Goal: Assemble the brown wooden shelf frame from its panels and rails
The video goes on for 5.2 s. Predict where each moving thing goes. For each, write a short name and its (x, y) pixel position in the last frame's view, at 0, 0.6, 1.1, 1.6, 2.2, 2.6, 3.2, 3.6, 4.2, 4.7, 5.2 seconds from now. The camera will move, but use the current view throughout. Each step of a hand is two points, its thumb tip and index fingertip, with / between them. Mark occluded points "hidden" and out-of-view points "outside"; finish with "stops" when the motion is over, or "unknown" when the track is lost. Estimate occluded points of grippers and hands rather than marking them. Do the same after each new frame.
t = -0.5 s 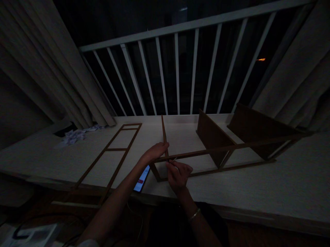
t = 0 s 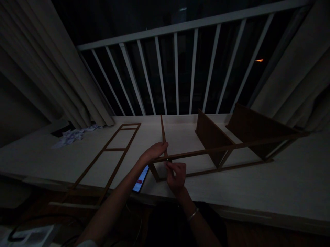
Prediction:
small metal hex key: (170, 165) (165, 163) (164, 166) (167, 167) (169, 166) (170, 164) (173, 162) (173, 162) (168, 163) (164, 164) (163, 166)
right hand: (168, 168)/(169, 164) (167, 169)/(161, 166) (166, 169)/(165, 163) (167, 169)/(167, 166) (170, 168)/(168, 165) (170, 169)/(167, 165) (169, 167)/(173, 166) (168, 167)/(170, 168) (169, 168)/(167, 165) (167, 169)/(164, 165) (165, 168)/(167, 165)

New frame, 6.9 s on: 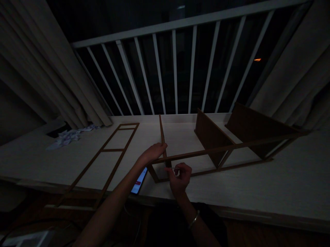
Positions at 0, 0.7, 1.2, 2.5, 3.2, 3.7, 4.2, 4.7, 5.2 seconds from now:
small metal hex key: (173, 169) (170, 166) (166, 166) (164, 168) (165, 167) (165, 168) (170, 169) (173, 168) (172, 167)
right hand: (168, 169)/(179, 168) (168, 167)/(173, 169) (167, 169)/(162, 167) (164, 170)/(166, 164) (165, 171)/(167, 167) (166, 169)/(168, 164) (167, 168)/(177, 167) (171, 166)/(183, 163) (171, 168)/(173, 167)

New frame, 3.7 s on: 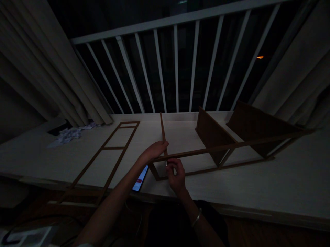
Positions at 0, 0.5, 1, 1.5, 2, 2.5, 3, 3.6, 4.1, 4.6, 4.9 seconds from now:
small metal hex key: (167, 166) (171, 168) (174, 166) (174, 165) (172, 163) (164, 163) (163, 164) (159, 166) (164, 166) (167, 167) (168, 167)
right hand: (168, 167)/(170, 162) (169, 166)/(179, 165) (173, 165)/(184, 161) (172, 166)/(174, 165) (170, 167)/(176, 163) (170, 168)/(167, 165) (168, 168)/(166, 165) (165, 168)/(166, 164) (166, 170)/(165, 166) (168, 169)/(173, 164) (169, 168)/(172, 166)

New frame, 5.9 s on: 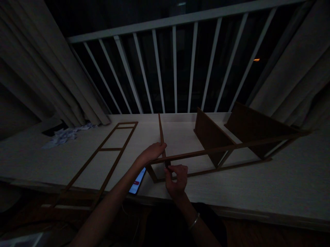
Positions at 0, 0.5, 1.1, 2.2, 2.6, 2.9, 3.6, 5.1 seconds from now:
small metal hex key: (168, 169) (166, 170) (163, 170) (158, 169) (164, 167) (168, 168) (173, 165) (164, 166)
right hand: (167, 171)/(168, 169) (167, 173)/(162, 170) (164, 172)/(161, 168) (164, 173)/(163, 171) (165, 173)/(163, 170) (168, 172)/(168, 168) (170, 172)/(167, 166) (168, 174)/(162, 168)

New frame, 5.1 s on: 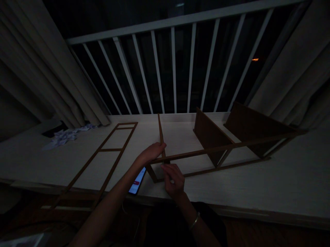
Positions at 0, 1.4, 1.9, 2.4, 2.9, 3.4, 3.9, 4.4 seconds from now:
small metal hex key: (163, 165) (163, 168) (164, 168) (163, 167) (162, 167) (158, 170) (164, 167) (173, 163)

